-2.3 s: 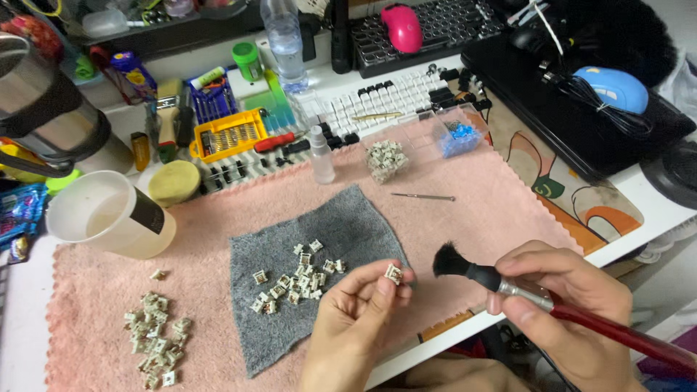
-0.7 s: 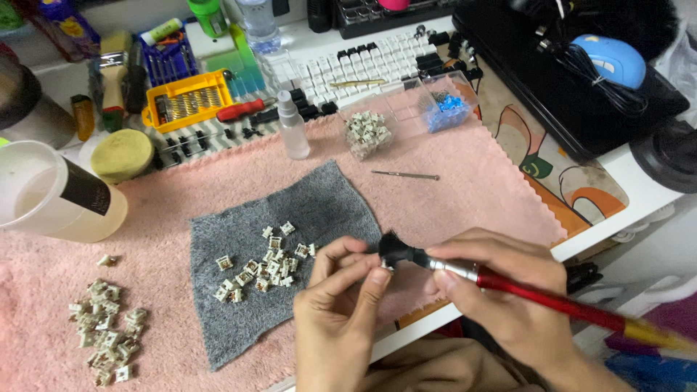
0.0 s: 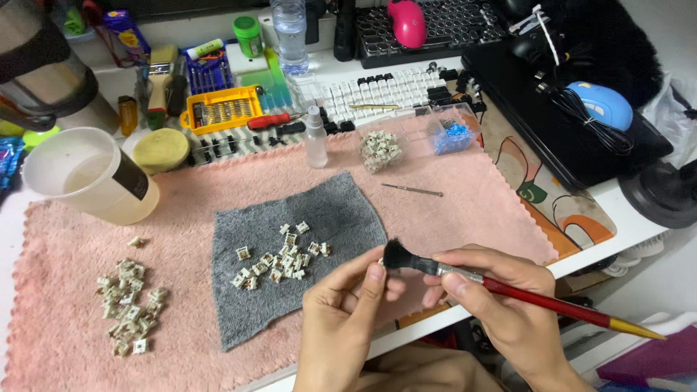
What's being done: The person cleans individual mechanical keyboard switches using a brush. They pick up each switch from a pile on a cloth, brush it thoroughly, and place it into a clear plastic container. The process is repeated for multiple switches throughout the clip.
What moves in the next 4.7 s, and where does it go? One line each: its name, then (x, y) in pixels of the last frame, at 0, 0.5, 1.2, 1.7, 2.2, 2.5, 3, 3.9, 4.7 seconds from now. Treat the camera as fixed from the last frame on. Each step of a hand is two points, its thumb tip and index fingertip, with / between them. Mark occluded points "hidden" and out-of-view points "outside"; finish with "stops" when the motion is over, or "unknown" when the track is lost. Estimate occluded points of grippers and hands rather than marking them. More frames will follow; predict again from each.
red-handled brush with black bristles: (512, 292) (528, 307) (542, 309) (534, 287) (550, 307) (543, 309) (516, 325) (501, 328) (492, 315)
white keyboard switch housing: (382, 264) (384, 265) (390, 277) (398, 287) (401, 291) (394, 280) (387, 265) (381, 262) (388, 272)
left hand: (381, 272)/(389, 249) (385, 282)/(386, 257) (389, 285)/(397, 267) (395, 300)/(405, 282) (399, 297)/(401, 287) (388, 285)/(398, 274) (378, 274)/(395, 268) (379, 273)/(379, 266) (386, 271)/(390, 268)
right hand: (447, 281)/(436, 264) (446, 280)/(443, 259) (455, 289)/(446, 280) (467, 287)/(454, 290) (476, 288)/(463, 283) (463, 288)/(459, 276) (446, 297)/(447, 283) (442, 296)/(442, 275) (431, 296)/(422, 279)

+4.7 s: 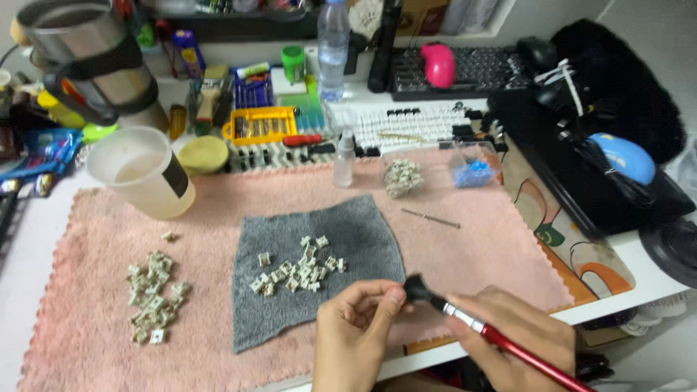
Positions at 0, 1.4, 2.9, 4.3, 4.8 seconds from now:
red-handled brush with black bristles: (506, 344) (455, 157) (532, 321) (510, 314) (520, 307)
white keyboard switch housing: (342, 265) hidden (378, 280) (402, 301) (402, 293)
left hand: (401, 292)/(404, 290) (365, 279)/(366, 272) (376, 292)/(382, 268) (399, 309)/(401, 298) (400, 306)/(402, 294)
right hand: (447, 318)/(439, 301) (434, 161)/(442, 179) (478, 301)/(476, 278) (453, 310)/(449, 298) (459, 297)/(452, 286)

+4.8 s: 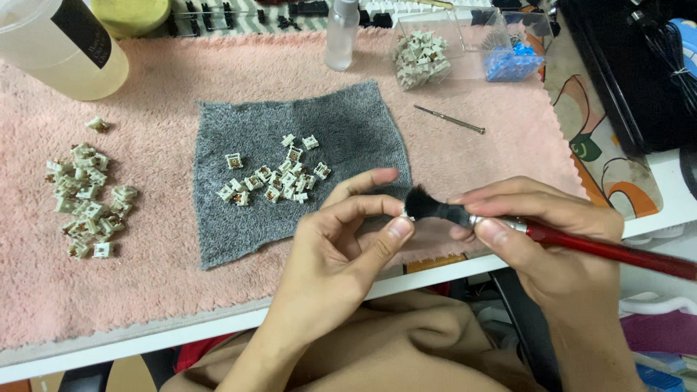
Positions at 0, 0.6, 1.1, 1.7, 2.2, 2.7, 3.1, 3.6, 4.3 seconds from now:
red-handled brush with black bristles: (555, 238) (560, 242) (549, 245) (547, 260) (550, 257) (554, 251) (556, 258) (557, 242) (570, 265)
white keyboard switch housing: (406, 215) (406, 215) (392, 207) (388, 203) (392, 207) (396, 208) (392, 205) (395, 206) (384, 185)
left hand: (404, 231)/(408, 217) (398, 225)/(408, 211) (392, 218)/(408, 193) (386, 216)/(402, 192) (382, 211)/(399, 193) (397, 223)/(401, 196) (393, 217)/(402, 193) (388, 210)/(408, 191) (377, 194)/(395, 179)
right hand: (477, 222)/(469, 208) (480, 223)/(482, 208) (475, 232)/(470, 209) (458, 238)/(462, 215) (472, 234)/(469, 215) (470, 223)/(465, 212) (461, 227)/(456, 212) (468, 218)/(443, 212) (475, 226)/(454, 212)

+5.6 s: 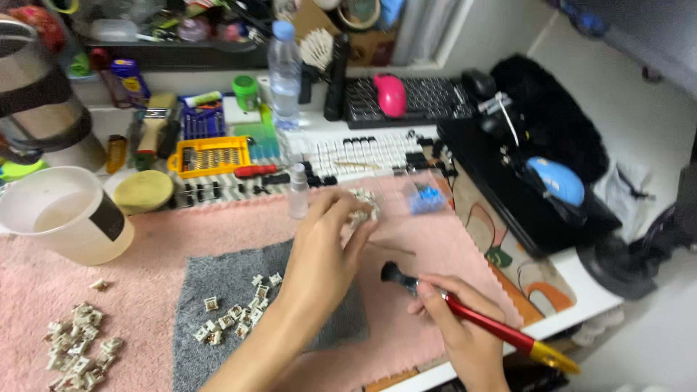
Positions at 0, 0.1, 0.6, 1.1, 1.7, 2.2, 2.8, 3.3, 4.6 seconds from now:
red-handled brush with black bristles: (470, 316) (469, 318) (471, 319) (462, 328) (478, 352) (443, 387) (456, 376) (461, 355) (472, 347)
white keyboard switch housing: hidden hidden hidden hidden (324, 310) (340, 331) (348, 334) (354, 340) (348, 324)
left hand: (372, 221)/(369, 212) (368, 202)/(368, 191) (310, 261)/(312, 242) (302, 319)/(280, 297) (327, 324)/(333, 299) (346, 343)/(349, 321) (345, 347)/(349, 335) (350, 349)/(352, 338) (348, 340)/(346, 322)
right hand: (424, 287)/(419, 279) (424, 289)/(419, 282) (428, 289)/(425, 280) (420, 293)/(413, 288) (444, 322)/(437, 310) (402, 373)/(393, 347) (403, 354)/(397, 342) (407, 345)/(398, 338) (422, 328)/(416, 322)

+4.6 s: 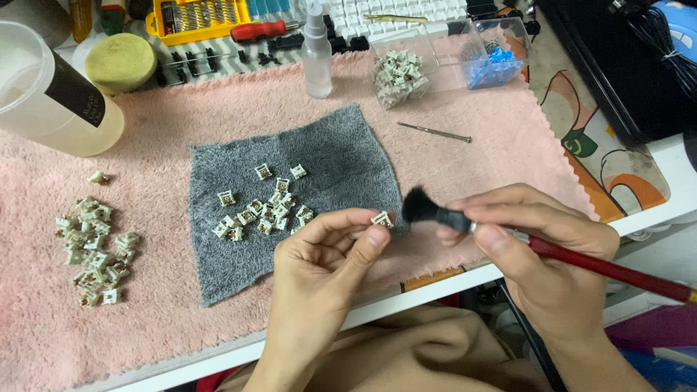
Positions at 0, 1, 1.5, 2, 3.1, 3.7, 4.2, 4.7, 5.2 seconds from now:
red-handled brush with black bristles: (550, 249) (546, 262) (540, 264) (536, 282) (537, 275) (531, 250) (522, 208) (539, 226) (533, 227)
white keyboard switch housing: (382, 220) (383, 225) (387, 229) (381, 231) (375, 220) (388, 200) hidden hidden hidden
left hand: (383, 238)/(380, 218) (377, 235)/(378, 218) (382, 240)/(394, 221) (377, 237)/(386, 218) (363, 223)/(383, 211) (376, 200)/(395, 199) (406, 48)/(407, 10) (291, 168)/(292, 149) (290, 175)/(298, 172)
right hand: (479, 226)/(471, 219) (459, 245)/(456, 233) (458, 250)/(455, 240) (447, 256)/(441, 250) (451, 244)/(445, 229) (462, 211)/(460, 199) (472, 180)/(473, 167) (483, 186)/(479, 173) (487, 191)/(479, 163)

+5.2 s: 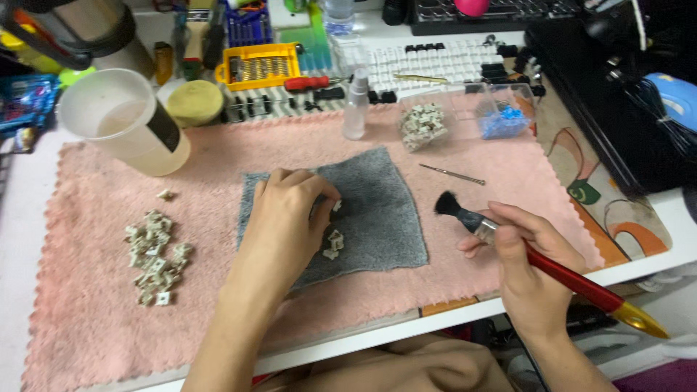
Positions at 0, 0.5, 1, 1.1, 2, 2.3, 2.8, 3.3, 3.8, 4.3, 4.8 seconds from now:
red-handled brush with black bristles: (544, 264) (545, 264) (535, 305) (527, 305) (523, 306) (524, 306) (543, 298) (550, 298) (547, 302) (547, 299) (539, 306)
white keyboard switch housing: (335, 205) (343, 196) (396, 243) (398, 248) (403, 254) (397, 254) (394, 242) (402, 254) (403, 254) (408, 259) (402, 264)
left hand: (328, 205)/(335, 203) (339, 197)/(345, 189) (390, 256)/(396, 238) (393, 264)/(394, 242) (403, 268)/(404, 250) (401, 265)/(401, 245) (391, 258)/(391, 240) (404, 269)/(409, 247) (403, 268)/(402, 237) (405, 273)/(410, 253) (399, 270)/(405, 258)
right hand: (503, 229)/(495, 205) (500, 225)/(489, 212) (479, 276)/(475, 256) (472, 281)/(467, 261) (452, 274)/(446, 258) (452, 278)/(442, 263) (468, 255)/(467, 244) (468, 267)/(454, 261) (470, 273)/(458, 265) (471, 273)/(459, 269) (466, 285)/(463, 268)

